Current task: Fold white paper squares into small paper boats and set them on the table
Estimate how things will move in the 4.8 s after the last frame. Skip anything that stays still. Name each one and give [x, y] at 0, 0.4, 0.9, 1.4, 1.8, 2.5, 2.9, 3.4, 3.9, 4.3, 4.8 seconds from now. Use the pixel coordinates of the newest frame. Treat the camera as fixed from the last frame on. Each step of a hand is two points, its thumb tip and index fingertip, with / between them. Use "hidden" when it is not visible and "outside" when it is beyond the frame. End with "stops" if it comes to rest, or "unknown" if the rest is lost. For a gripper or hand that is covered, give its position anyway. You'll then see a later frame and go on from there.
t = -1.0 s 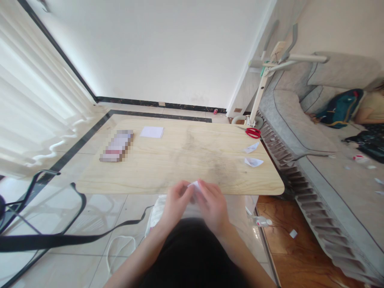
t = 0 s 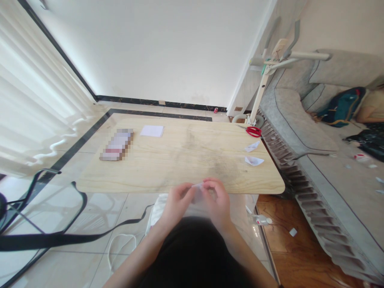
small folded white paper: [198, 190] [198, 193] [198, 200] [199, 185] [201, 188] [198, 197] [203, 204] [202, 190] [198, 192] [201, 196] [201, 195]
left hand: [196, 188]/[199, 193] [194, 189]/[198, 196] [195, 190]/[192, 204] [197, 188]/[194, 204] [198, 191]/[196, 207] [191, 191]/[191, 202] [197, 197]/[196, 213] [195, 193]/[193, 193] [197, 196]/[200, 191] [199, 196]/[202, 195] [199, 192]/[202, 195]
right hand: [204, 187]/[202, 188] [203, 187]/[203, 183] [202, 190]/[206, 198] [201, 190]/[205, 204] [206, 189]/[207, 204] [203, 195]/[204, 209] [209, 192]/[211, 206] [205, 193]/[204, 201] [193, 202]/[196, 202] [196, 202]/[200, 202] [206, 199]/[200, 190]

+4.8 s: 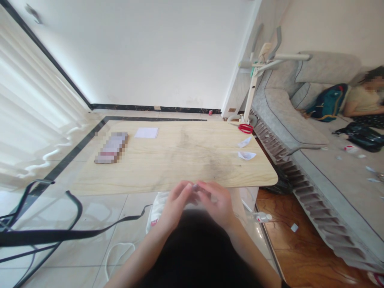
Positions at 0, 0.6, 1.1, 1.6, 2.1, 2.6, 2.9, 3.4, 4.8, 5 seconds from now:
left hand: [193, 185]/[196, 189] [197, 190]/[197, 183] [193, 187]/[193, 191] [193, 185]/[194, 188] [190, 192]/[193, 205] [191, 193]/[197, 201] [190, 193]/[196, 201] [190, 193]/[194, 203] [187, 192]/[192, 200] [187, 191]/[192, 200]
right hand: [200, 192]/[194, 183] [201, 188]/[200, 182] [202, 188]/[197, 179] [200, 188]/[197, 186] [200, 189]/[197, 188] [200, 189]/[196, 189] [199, 188]/[195, 189] [199, 189]/[195, 189] [197, 194]/[191, 193] [197, 195]/[190, 193]

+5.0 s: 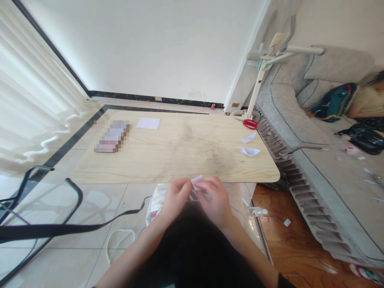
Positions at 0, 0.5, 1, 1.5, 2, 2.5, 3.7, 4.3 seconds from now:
small folded white paper: [197, 183] [199, 182] [198, 186] [200, 180] [201, 183] [202, 187] [203, 192] [202, 192]
left hand: [190, 185]/[195, 194] [193, 181]/[198, 186] [194, 182]/[197, 187] [198, 182]/[199, 180] [200, 185]/[202, 181] [203, 187]/[203, 187] [198, 187]/[201, 192] [198, 186]/[200, 189]
right hand: [200, 188]/[194, 186] [203, 187]/[197, 185] [202, 190]/[195, 184] [200, 190]/[194, 181] [204, 182]/[202, 178] [204, 180]/[202, 183] [205, 183]/[204, 186] [202, 185]/[201, 188]

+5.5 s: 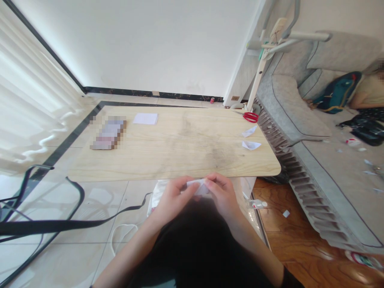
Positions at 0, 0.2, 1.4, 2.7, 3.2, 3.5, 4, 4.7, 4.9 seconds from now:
small folded white paper: [199, 187] [198, 187] [196, 188] [200, 185] [200, 183] [202, 184] [207, 179] [197, 180] [197, 183]
left hand: [200, 183]/[201, 190] [199, 183]/[200, 190] [202, 186]/[200, 193] [202, 192]/[201, 202] [202, 187]/[201, 199] [203, 188]/[200, 204] [187, 180]/[197, 189] [194, 180]/[195, 179] [197, 181]/[197, 183]

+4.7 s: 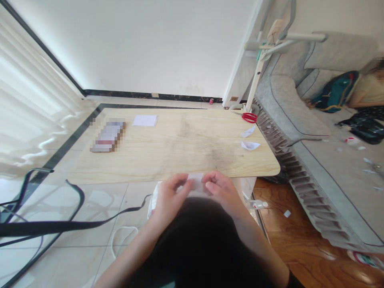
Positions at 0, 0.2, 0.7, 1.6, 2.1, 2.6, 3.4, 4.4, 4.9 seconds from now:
left hand: [193, 181]/[195, 180] [196, 182]/[196, 184] [196, 184]/[198, 187] [197, 185]/[201, 182] [195, 185]/[203, 182] [198, 182]/[200, 180] [202, 183]/[202, 185] [199, 182]/[198, 183] [196, 180]/[199, 182]
right hand: [205, 184]/[204, 183] [205, 184]/[206, 181] [202, 183]/[203, 184] [204, 183]/[204, 188] [206, 180]/[206, 186] [204, 180]/[202, 183] [204, 179]/[202, 182] [202, 179]/[196, 180] [202, 176]/[197, 178]

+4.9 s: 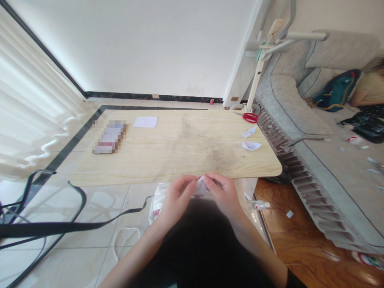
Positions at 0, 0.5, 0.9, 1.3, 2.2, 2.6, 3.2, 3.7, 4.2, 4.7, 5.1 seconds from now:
right hand: [204, 178]/[198, 180] [202, 179]/[198, 181] [203, 179]/[199, 181] [202, 179]/[199, 183] [201, 179]/[197, 181] [202, 179]/[200, 181] [203, 178]/[200, 180] [202, 178]/[199, 183] [203, 178]/[198, 183] [199, 184]/[197, 185] [198, 184]/[192, 183]

